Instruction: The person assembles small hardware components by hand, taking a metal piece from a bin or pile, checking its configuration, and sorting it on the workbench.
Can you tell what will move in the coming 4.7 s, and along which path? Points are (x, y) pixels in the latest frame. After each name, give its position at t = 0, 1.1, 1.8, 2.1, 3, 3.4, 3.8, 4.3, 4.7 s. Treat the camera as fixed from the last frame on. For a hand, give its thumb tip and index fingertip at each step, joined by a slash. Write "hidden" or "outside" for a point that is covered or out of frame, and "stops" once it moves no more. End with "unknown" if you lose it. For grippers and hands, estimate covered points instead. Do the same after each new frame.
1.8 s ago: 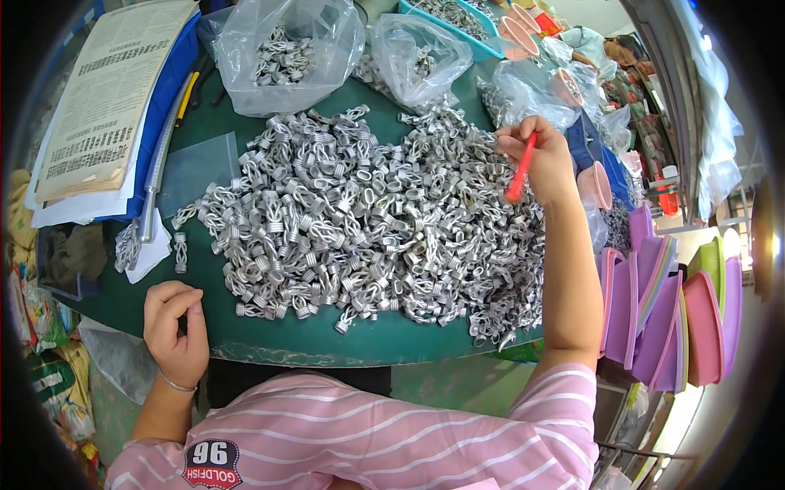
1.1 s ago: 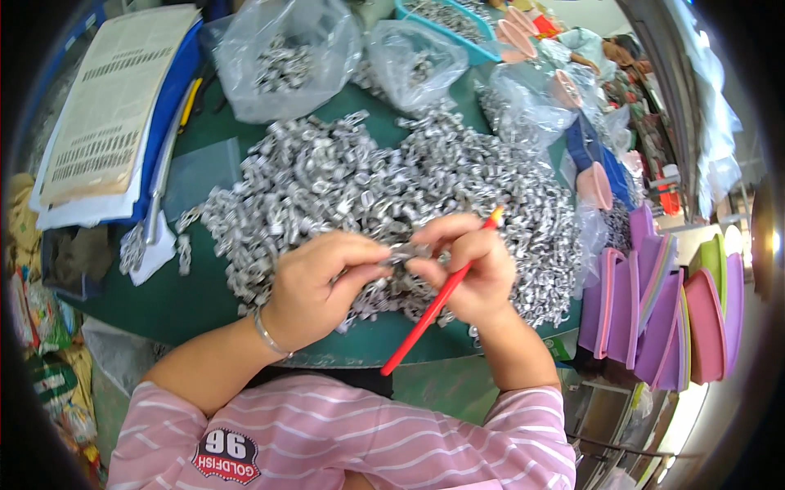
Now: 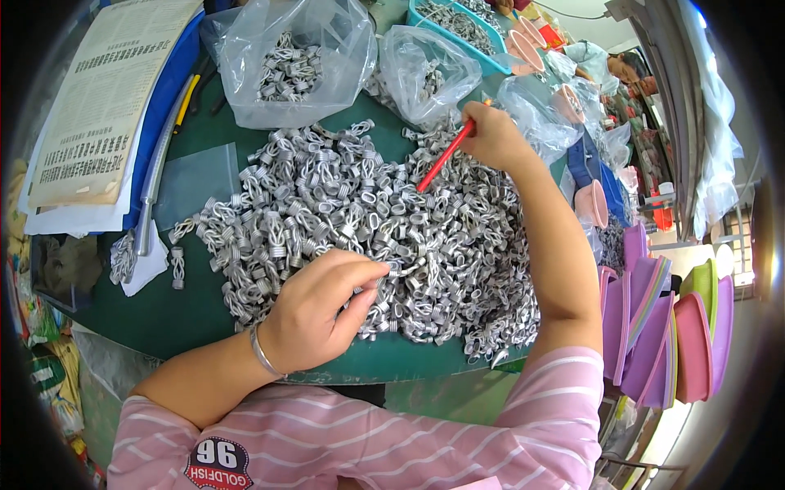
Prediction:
red pencil-shaped tool: (450, 149) (430, 334) (471, 116) (506, 165) (398, 414) (391, 413) (381, 425) (366, 386) (400, 405)
silver knotted metal piece: hidden (387, 288) (489, 64) hidden hidden hidden hidden hidden hidden
silver knotted metal piece: hidden hidden hidden hidden (353, 362) (341, 384) (350, 379) (291, 378) (295, 371)
silver knotted metal piece: hidden hidden hidden hidden hidden (345, 340) (345, 340) (345, 340) (356, 370)
left hand: (369, 291)/(381, 269) (370, 302)/(374, 280) (350, 278)/(354, 261) (315, 264)/(321, 239) (328, 374)/(330, 348) (334, 394)/(332, 376) (329, 378)/(336, 358) (286, 345)/(301, 345) (331, 380)/(328, 347)
right hand: (462, 142)/(469, 128) (401, 289)/(438, 289) (483, 69)/(509, 89) (465, 105)/(484, 123) (374, 375)/(405, 380) (362, 380)/(388, 380) (354, 397)/(401, 396) (358, 349)/(376, 362) (384, 353)/(403, 362)

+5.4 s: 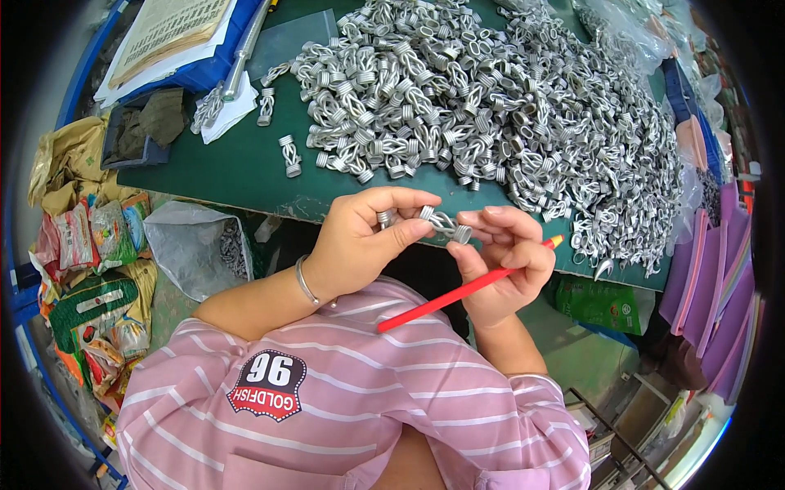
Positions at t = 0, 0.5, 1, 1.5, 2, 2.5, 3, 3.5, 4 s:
red pencil-shaped tool: (471, 288) (466, 282) (496, 226) (471, 230) (558, 267) (475, 251) (487, 242) (460, 248) (522, 215)
silver knotted metal piece: (385, 220) (383, 225) (214, 273) hidden hidden hidden hidden hidden hidden
silver knotted metal piece: hidden hidden hidden (459, 173) (430, 186) (433, 197) (434, 196) (412, 184) hidden
left hand: (423, 226)/(432, 198) (420, 230)/(428, 211) (211, 249)/(225, 257) (258, 278)/(256, 275) (415, 209)/(413, 190) (412, 193)/(416, 203) (427, 222)/(429, 186) (378, 182)/(399, 173) (311, 183)/(300, 156)
right hand: (449, 245)/(505, 251) (454, 238)/(503, 254) (488, 173)/(514, 181) (470, 177)/(493, 190) (513, 208)/(492, 200) (461, 204)/(461, 193) (452, 196)/(471, 185) (419, 214)/(480, 198) (482, 148)/(445, 142)

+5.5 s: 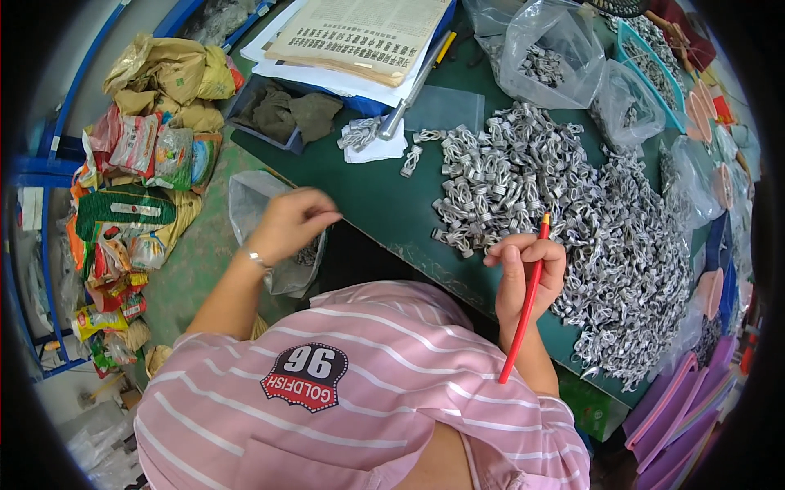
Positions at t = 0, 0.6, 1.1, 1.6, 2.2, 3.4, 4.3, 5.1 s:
red pencil-shaped tool: (529, 300) (521, 286) (515, 295) (529, 310) (531, 297) (542, 321) (535, 280) (546, 304)
silver knotted metal piece: (411, 162) (454, 210) (486, 237) hidden hidden hidden hidden hidden
silver knotted metal piece: (428, 136) (428, 136) (428, 136) (432, 133) (491, 229) (450, 251) hidden hidden
silver knotted metal piece: hidden hidden hidden hidden hidden hidden (518, 222) (524, 250)
left hand: (330, 221)/(327, 210) (431, 190)/(442, 193) (471, 241)/(482, 216) (420, 139)/(424, 130) (478, 219)/(490, 213) (442, 230)/(455, 229) (494, 233)/(504, 213) (504, 255)/(516, 236)
right hand: (510, 247)/(529, 253) (506, 233)/(515, 231) (487, 254)/(521, 255) (518, 260)/(535, 267) (522, 242)/(531, 241) (534, 266)/(557, 277) (532, 232)/(553, 252) (536, 259)/(556, 265)

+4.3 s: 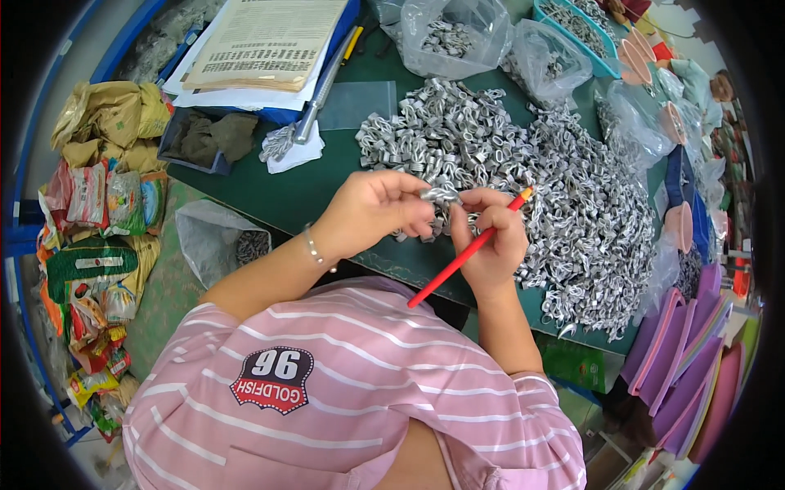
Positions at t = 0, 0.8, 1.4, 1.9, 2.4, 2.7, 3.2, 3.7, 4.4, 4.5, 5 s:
red pencil-shaped tool: (471, 250) (489, 272) (476, 268) (511, 266) (668, 169) (473, 243) (511, 264) (481, 274) (486, 257) (455, 250) (480, 274)
silver knotted metal piece: (442, 196) (453, 222) (448, 230) (466, 222) hidden hidden hidden hidden hidden hidden hidden
silver knotted metal piece: hidden hidden hidden hidden hidden hidden (451, 216) (455, 230) (427, 230) (424, 231) (405, 231)
left hand: (418, 212)/(427, 190) (433, 231)/(441, 210) (439, 247)/(445, 221) (422, 235)/(433, 212) (409, 224)/(412, 221) (417, 223)/(423, 214) (429, 222)/(436, 199) (438, 241)/(446, 220) (413, 216)/(422, 227) (415, 217)/(415, 222) (436, 238)/(439, 226)
right hand: (458, 203)/(482, 218) (469, 229)/(491, 230) (454, 234)/(479, 231) (486, 228)/(515, 237) (662, 138)/(658, 143) (465, 216)/(480, 217) (477, 216)/(495, 218) (460, 240)/(491, 243) (481, 222)/(500, 228) (447, 242)/(463, 232) (462, 237)/(485, 246)

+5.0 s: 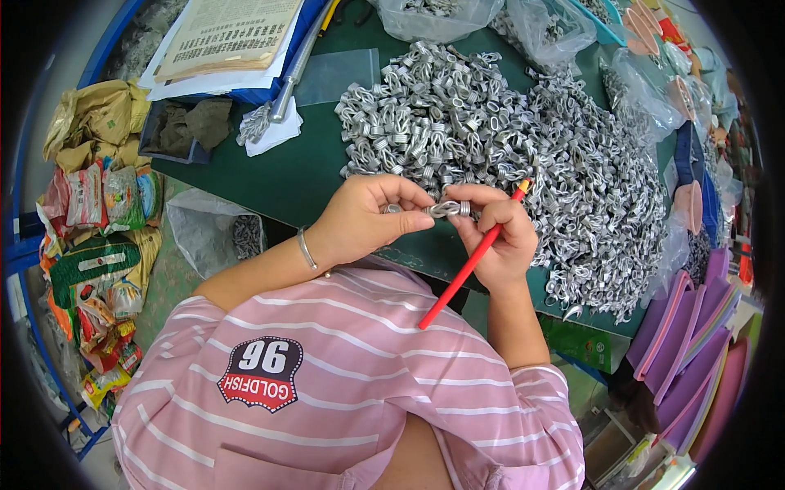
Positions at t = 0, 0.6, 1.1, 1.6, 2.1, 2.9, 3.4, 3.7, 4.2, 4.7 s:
red pencil-shaped tool: (476, 256) (477, 262) (452, 222) (434, 203) (432, 209) (467, 262) (520, 250) (498, 250) (512, 270) (510, 256)
silver knotted metal piece: (392, 209) (390, 208) (355, 220) (377, 190) stops
left hand: (426, 216)/(431, 203) (424, 228)/(432, 202) (380, 179)/(379, 191) (408, 201)/(404, 190) (408, 201)/(407, 191) (415, 212)/(416, 195) (405, 201)/(413, 198) (404, 198)/(411, 199) stops
right hand: (455, 214)/(482, 225) (455, 226)/(488, 227) (439, 191)/(463, 191) (429, 181)/(445, 181) (423, 189)/(436, 188) (446, 214)/(469, 222) (501, 193)/(488, 175) (472, 191)/(462, 174) (455, 217)/(455, 220) (484, 195)/(477, 175)

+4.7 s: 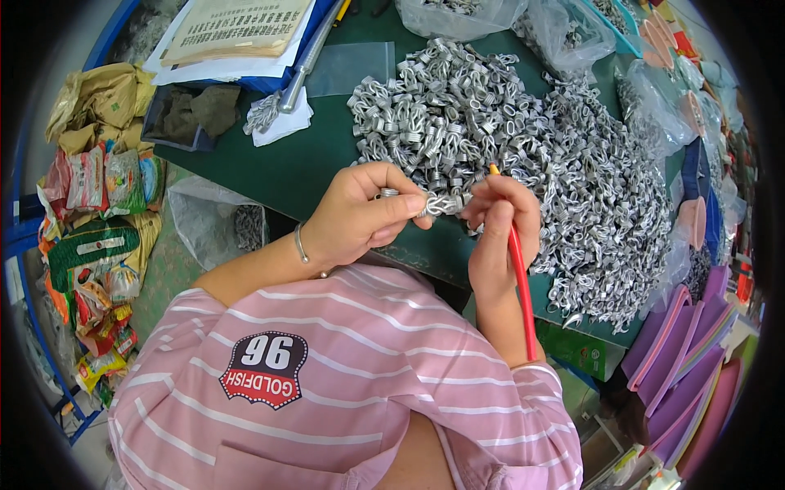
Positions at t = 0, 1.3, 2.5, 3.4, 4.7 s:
red pencil-shaped tool: (519, 263) (536, 183) (502, 264) (446, 311) (456, 308)
silver knotted metal piece: (388, 194) (349, 185) (385, 208) (379, 265) hidden
silver knotted metal piece: hidden hidden (434, 215) (420, 253) hidden
left hand: (415, 199)/(417, 198) (378, 196)/(374, 186) (418, 227)/(421, 199) (406, 234)/(423, 228) (417, 253)/(426, 235)
right hand: (497, 200)/(491, 179) (482, 118)/(511, 120) (461, 213)/(485, 213) (421, 268)/(463, 277) (443, 259)/(470, 265)

